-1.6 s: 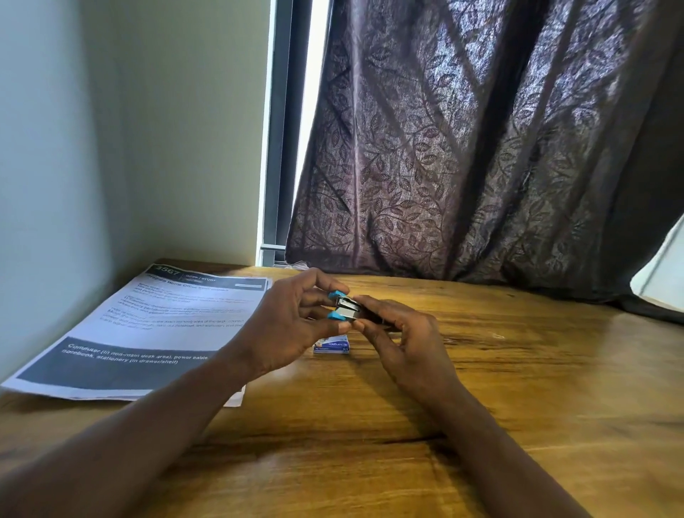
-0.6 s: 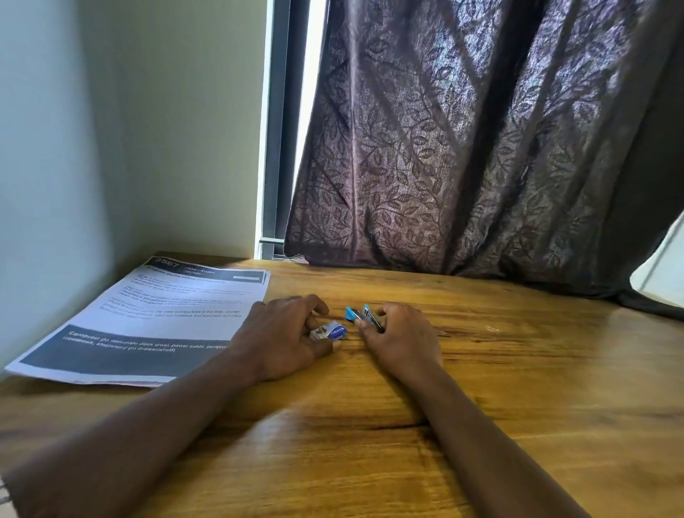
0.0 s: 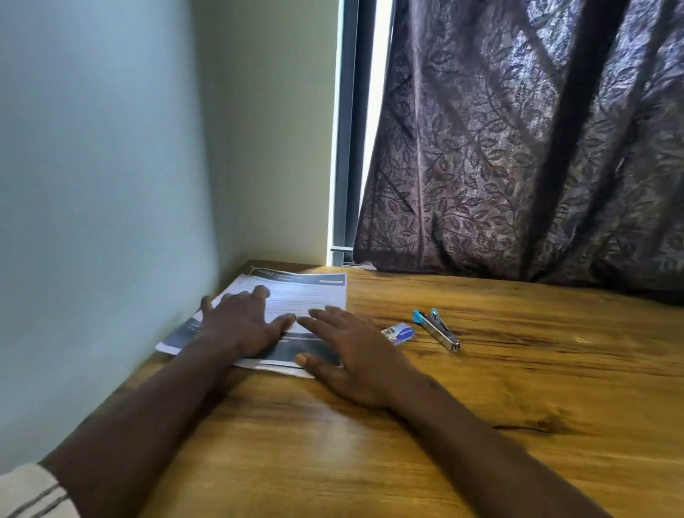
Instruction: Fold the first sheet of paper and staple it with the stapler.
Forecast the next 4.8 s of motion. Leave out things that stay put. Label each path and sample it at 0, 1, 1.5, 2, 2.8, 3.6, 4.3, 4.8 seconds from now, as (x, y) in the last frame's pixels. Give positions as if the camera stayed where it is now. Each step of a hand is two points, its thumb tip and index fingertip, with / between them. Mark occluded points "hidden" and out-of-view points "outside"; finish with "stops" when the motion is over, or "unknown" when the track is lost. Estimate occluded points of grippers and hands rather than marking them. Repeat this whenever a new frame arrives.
printed sheet numbered 3567: (278, 312) (300, 302) (349, 307) (360, 294) (372, 297) (376, 301) (393, 309) (388, 352)
left hand: (294, 311)/(267, 291) (258, 259)/(251, 244) (327, 255)/(325, 225) (356, 270)/(355, 259) (362, 271)/(365, 242) (343, 268)/(345, 262) (353, 284)/(345, 283) (357, 329)/(352, 281)
right hand: (299, 354)/(300, 315) (347, 307)/(349, 283) (410, 295)/(412, 275) (449, 303)/(450, 267) (390, 263)/(386, 253) (502, 279)/(497, 273) (458, 314)/(446, 297) (414, 393)/(412, 364)

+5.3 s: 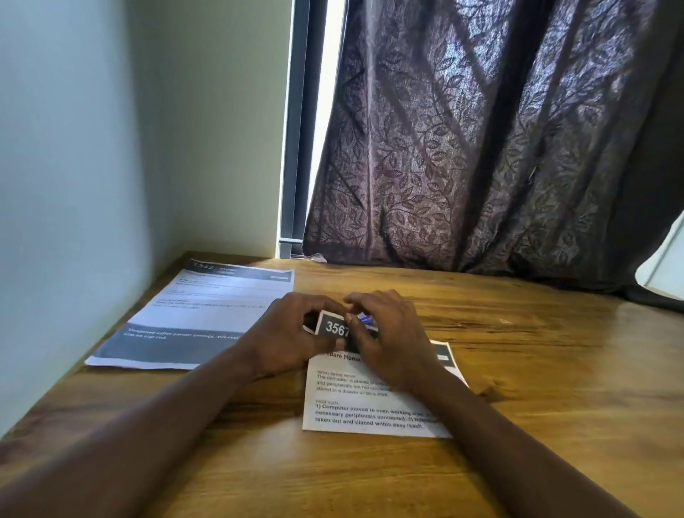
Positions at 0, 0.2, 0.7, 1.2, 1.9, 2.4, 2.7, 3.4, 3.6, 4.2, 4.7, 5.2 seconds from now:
metal stapler with blue tips: (400, 320) (400, 320) (400, 320) (400, 320) (402, 275) (342, 273) (340, 286) (331, 314) (339, 318) (335, 328) (324, 315) (303, 341)
printed sheet numbered 3567: (372, 382) (368, 385) (413, 399) (412, 398) (410, 396) (414, 391) (417, 383) (417, 377) stops
left hand: (341, 341)/(349, 314) (335, 326)/(345, 312) (336, 302)/(340, 293) (358, 321)/(357, 314) (392, 284)/(388, 277) (331, 290)/(332, 274) (338, 290)/(350, 275) (334, 320)/(334, 318) (344, 320)/(343, 315) (343, 332)/(346, 334) (336, 312)/(339, 309) (342, 318)/(330, 319)
right hand: (346, 315)/(343, 300) (346, 329)/(346, 326) (360, 350)/(363, 349) (358, 343)/(359, 341) (349, 333)/(358, 340) (353, 326)/(367, 341) (368, 313)/(379, 328) (369, 308)/(382, 321) (364, 313)/(376, 324) (364, 313)/(372, 328) (366, 313)/(375, 326) (371, 309)/(377, 323)

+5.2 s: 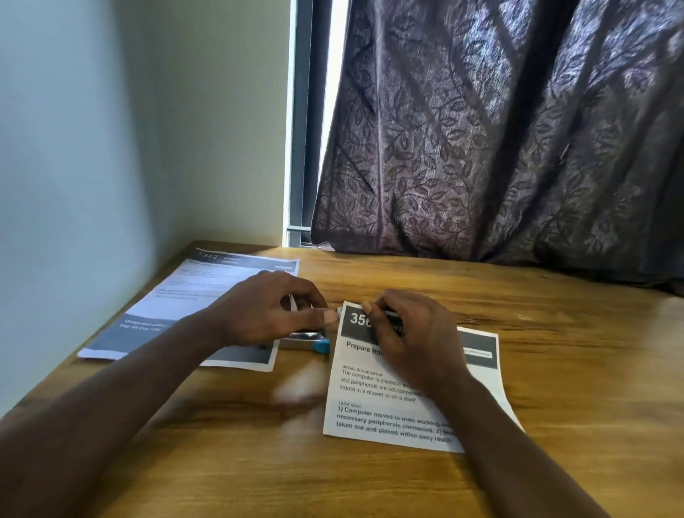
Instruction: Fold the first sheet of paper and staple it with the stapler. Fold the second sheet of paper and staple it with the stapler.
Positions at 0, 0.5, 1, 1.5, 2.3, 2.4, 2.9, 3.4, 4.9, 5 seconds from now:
printed sheet numbered 3567: (415, 376) (398, 308) (463, 269) (455, 290) stops
printed sheet numbered 1342: (203, 301) (203, 301) (203, 301) (203, 301) (203, 301) (203, 301) (216, 309) (238, 298) (374, 283) (407, 307)
left hand: (334, 314)/(326, 313) (335, 281)/(333, 288) (420, 248)/(412, 257) (418, 276)/(395, 275) (263, 268)/(249, 267) (245, 274)/(232, 269) (235, 284)/(218, 278) (238, 269)/(220, 260) (364, 325)/(378, 309) (386, 347)/(403, 334)
right hand: (368, 303)/(376, 318) (482, 270)/(489, 254) (466, 328)/(476, 320) (463, 326)/(473, 319) (382, 321)/(393, 281) (349, 310)/(356, 274) (259, 286)/(289, 280) (292, 271)/(301, 251) (454, 304)/(442, 281) (484, 321)/(468, 300)

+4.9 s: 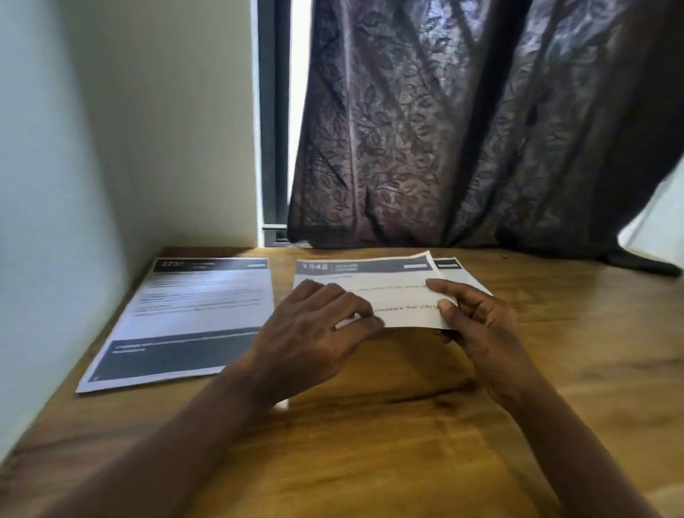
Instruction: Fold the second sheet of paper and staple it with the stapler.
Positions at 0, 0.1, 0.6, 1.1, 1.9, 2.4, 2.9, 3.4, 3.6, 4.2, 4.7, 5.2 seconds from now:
metal stapler with blue tips: (295, 338) (295, 338) (295, 338) (295, 338) (295, 338) (295, 338) (295, 338) (295, 338) (295, 338) (301, 335) (318, 312) (323, 320)
printed sheet numbered 1342: (369, 292) (399, 311) (423, 339) (418, 340) (409, 344) (411, 340) (419, 339) (431, 346) (432, 346) (431, 340) (427, 343) (424, 341)
left hand: (362, 332)/(374, 316) (383, 350)/(399, 336) (455, 386)/(468, 369) (435, 365)/(458, 377) (377, 383)/(383, 404) (412, 383)/(427, 365) (412, 383)/(431, 366) (415, 379)/(434, 366) (416, 378)/(433, 364) (320, 349)/(321, 317) (317, 306)/(328, 309) (322, 319)/(324, 320)
right hand: (440, 304)/(429, 283) (467, 316)/(453, 298) (466, 350)/(458, 337) (468, 346)/(461, 333) (469, 347)/(464, 335) (456, 361)/(463, 333) (510, 348)/(507, 335) (375, 304)/(377, 297) (375, 304)/(384, 307) (374, 293)/(385, 301) (370, 292)/(376, 297) (363, 295)/(370, 297)

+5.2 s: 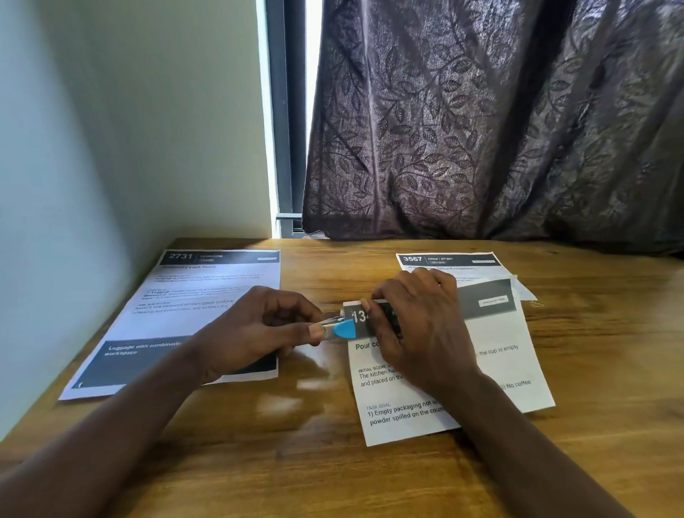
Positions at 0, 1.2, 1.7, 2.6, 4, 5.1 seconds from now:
metal stapler with blue tips: (324, 328) (324, 333) (322, 330) (322, 335) (280, 338) (280, 338)
printed sheet numbered 1342: (444, 358) (444, 359) (443, 358) (437, 367) (438, 362) (454, 270)
left hand: (319, 330)/(324, 328) (340, 333)/(346, 332) (330, 349)/(343, 334) (344, 342)/(340, 343) (368, 338)/(360, 332) (410, 266)/(406, 268)
right hand: (370, 301)/(379, 303) (364, 304)/(367, 302) (363, 305)/(366, 302) (358, 311)/(357, 314) (382, 284)/(380, 295) (463, 294)/(501, 286)

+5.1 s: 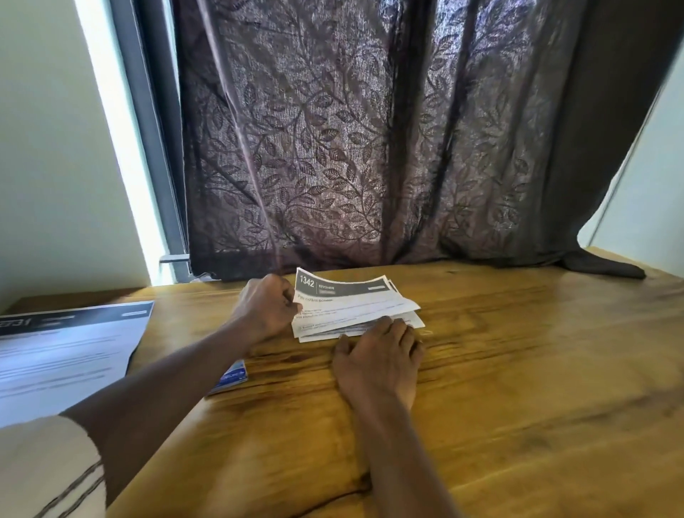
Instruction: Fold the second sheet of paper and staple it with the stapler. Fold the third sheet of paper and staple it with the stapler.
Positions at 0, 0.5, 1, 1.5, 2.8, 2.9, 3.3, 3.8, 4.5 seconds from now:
printed sheet numbered 1342: (351, 302) (356, 309) (353, 309) (364, 307) stops
printed sheet numbered 2731: (59, 358) (59, 358) (59, 358) (59, 358) (73, 387) (78, 384) (131, 363) (233, 371) (219, 377)
left hand: (298, 305)/(294, 307) (313, 306)/(299, 292) (315, 339)/(312, 318) (192, 368)/(195, 328) (52, 372)/(47, 324) (51, 378)/(47, 324) (40, 345)/(30, 307) (76, 349)/(64, 310) (88, 372)/(85, 354)
right hand: (346, 332)/(388, 318) (345, 332)/(399, 302) (344, 331)/(361, 314) (256, 339)/(271, 307) (67, 357)/(123, 346) (67, 367)/(118, 350) (119, 328)/(129, 330) (202, 313)/(231, 280) (222, 339)/(231, 328)

